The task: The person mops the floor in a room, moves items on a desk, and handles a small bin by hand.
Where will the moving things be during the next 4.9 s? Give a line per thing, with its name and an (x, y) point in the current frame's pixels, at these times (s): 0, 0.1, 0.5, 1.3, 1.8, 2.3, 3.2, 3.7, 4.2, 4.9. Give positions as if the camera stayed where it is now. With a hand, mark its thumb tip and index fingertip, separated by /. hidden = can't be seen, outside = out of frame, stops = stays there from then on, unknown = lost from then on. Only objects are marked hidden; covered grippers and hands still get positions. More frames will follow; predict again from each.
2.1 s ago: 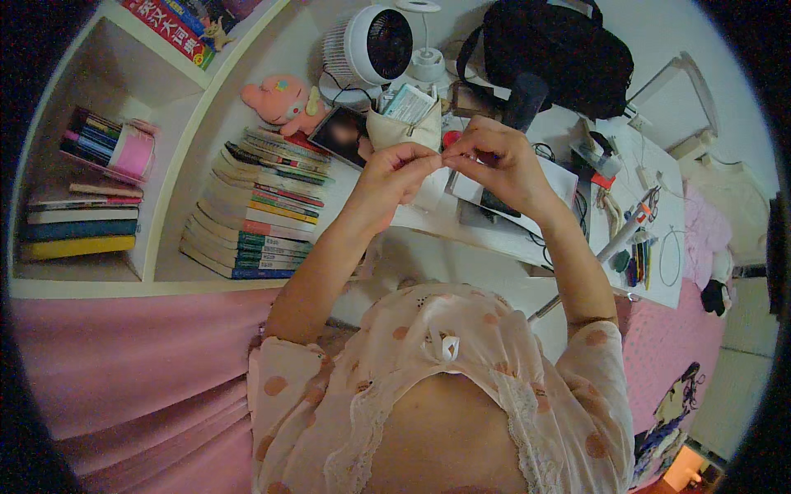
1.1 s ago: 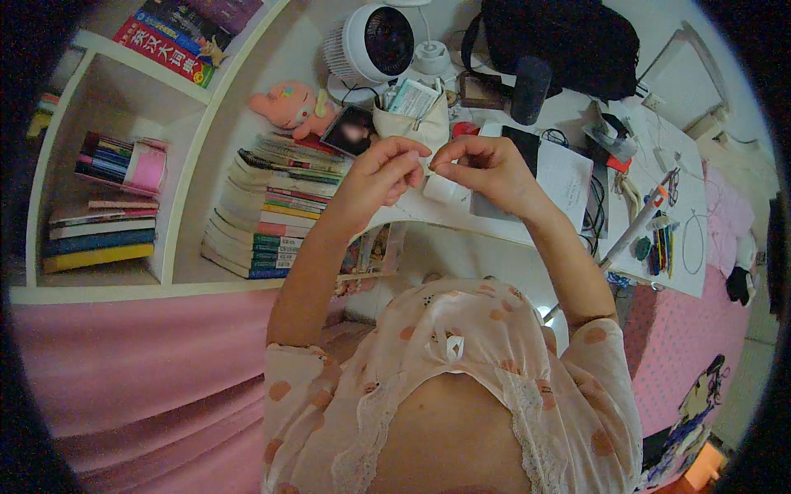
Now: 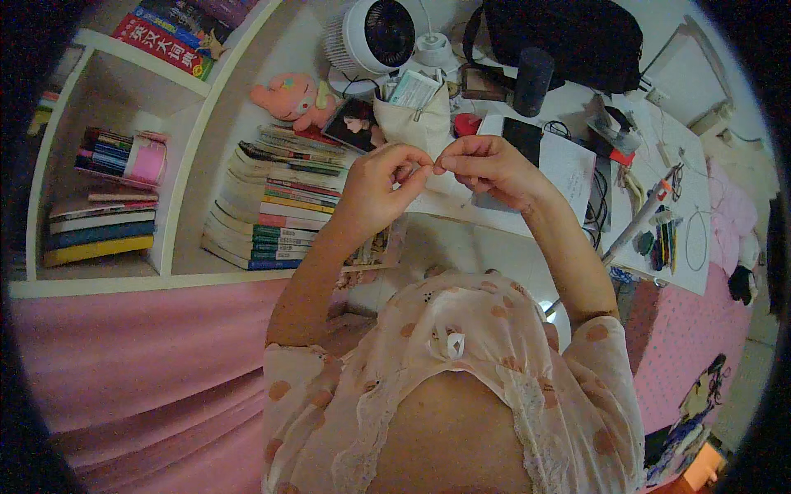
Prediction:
thin beaded necklace: (435, 169) (435, 170) (436, 168) (437, 166) (435, 164) (434, 162) (430, 155) (429, 151) (409, 146) (400, 134)
left hand: (424, 172)/(421, 166) (423, 171)/(420, 166) (422, 164)/(426, 165) (420, 162)/(425, 162) (420, 162)/(427, 165) (421, 164)/(429, 161) (420, 156)/(429, 157) (421, 154)/(425, 154) (372, 131)/(375, 132) (317, 117)/(331, 116)
right hand: (450, 160)/(443, 163) (450, 160)/(443, 163) (451, 160)/(446, 160) (451, 157)/(441, 159) (449, 158)/(439, 160) (445, 162)/(439, 162) (442, 151)/(435, 151) (441, 147)/(434, 147) (457, 137)/(444, 146) (487, 133)/(478, 140)

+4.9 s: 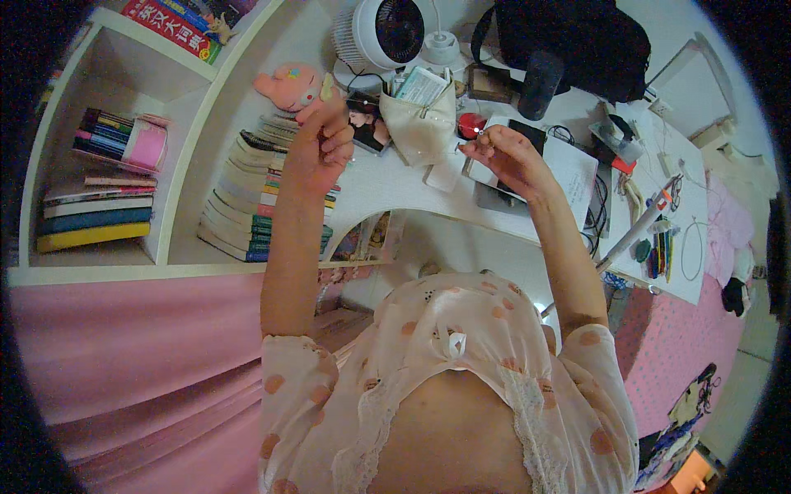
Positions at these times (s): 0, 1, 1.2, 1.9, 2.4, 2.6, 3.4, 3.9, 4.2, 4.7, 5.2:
thin beaded necklace: (410, 130) (384, 154) (378, 161) (380, 147) (373, 140) (368, 139) (363, 179) (376, 183) (379, 188) (370, 204) (367, 202)
left hand: (327, 107)/(341, 107) (319, 142)/(321, 147) (318, 149)/(320, 153) (346, 166)/(350, 164) (341, 156)/(345, 153) (333, 153)/(336, 150) (344, 189)/(341, 188) (360, 210)/(357, 203) stops
right hand: (497, 134)/(487, 140) (448, 149)/(443, 148) (437, 159)/(433, 154) (415, 109)/(409, 113) (389, 84)/(386, 84) (379, 80)/(378, 79) (373, 147)/(375, 150) (402, 176)/(397, 170) (409, 183)/(403, 177) (379, 195)/(372, 191) (371, 188)/(367, 188)

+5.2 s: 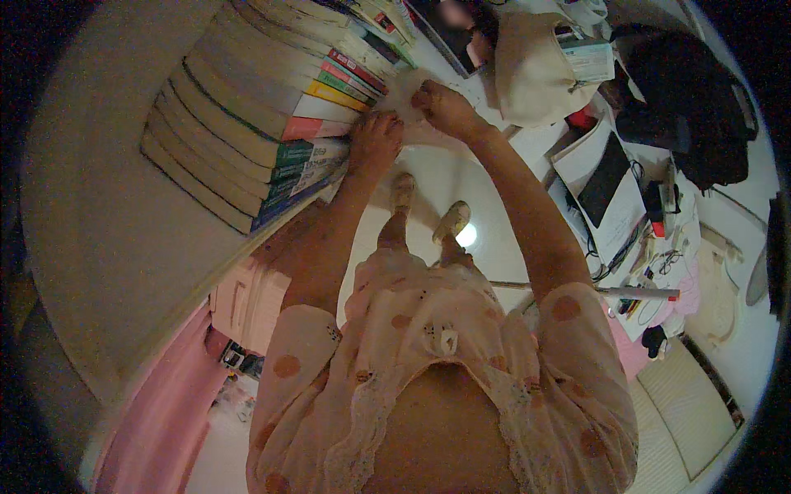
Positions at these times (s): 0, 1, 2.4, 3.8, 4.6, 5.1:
thin beaded necklace: (413, 120) (444, 114) hidden hidden hidden hidden
mop with red-brown head and metal handle: (598, 291) (598, 291) (521, 403) (446, 329) (467, 353) (453, 364)
left hand: (398, 135)/(399, 125) (398, 134)/(398, 117) (377, 300)/(375, 289) (439, 308)/(436, 312) (458, 343)/(448, 341) (450, 358)/(447, 360)
right hand: (427, 107)/(423, 104) (491, 201)/(493, 192) (588, 387)/(586, 390) (430, 407)/(432, 397) (434, 433)/(426, 426) (414, 462)/(419, 449)

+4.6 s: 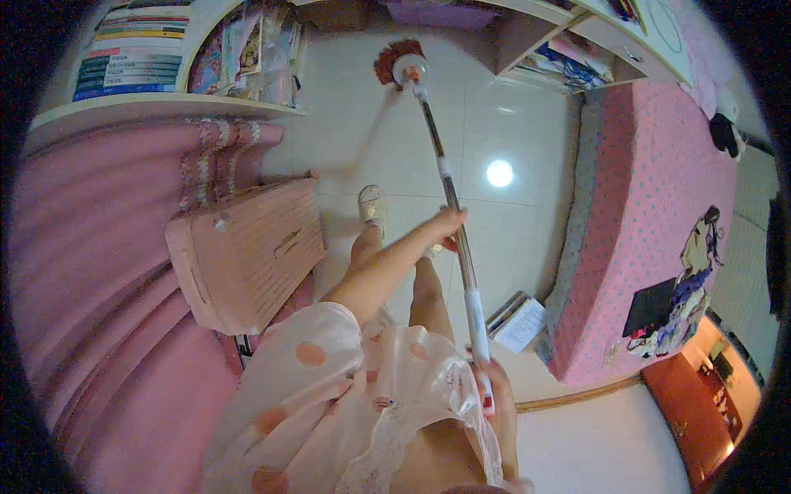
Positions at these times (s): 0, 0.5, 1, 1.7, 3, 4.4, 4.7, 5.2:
mop with red-brown head and metal handle: (447, 185) (454, 225) (466, 154) (505, 289) (504, 229) (489, 185) (485, 182) (484, 178)
purple plastic storage bin: (439, 14) (439, 14) (439, 14) (439, 14) hidden (447, 18) (431, 38) (364, 71)
left hand: (469, 213)/(459, 222) (480, 247)/(476, 251) (470, 174)/(456, 172) (510, 305)/(507, 307) (473, 199)/(467, 205) (406, 29)/(409, 19) (378, 46)/(385, 39) (317, 102)/(318, 96)
right hand: (483, 365)/(470, 358) (484, 432)/(489, 408) (481, 289)/(474, 279) (496, 469)/(499, 446) (495, 399)/(496, 401) (502, 314)/(504, 319) (500, 307)/(502, 311) (498, 297)/(501, 300)

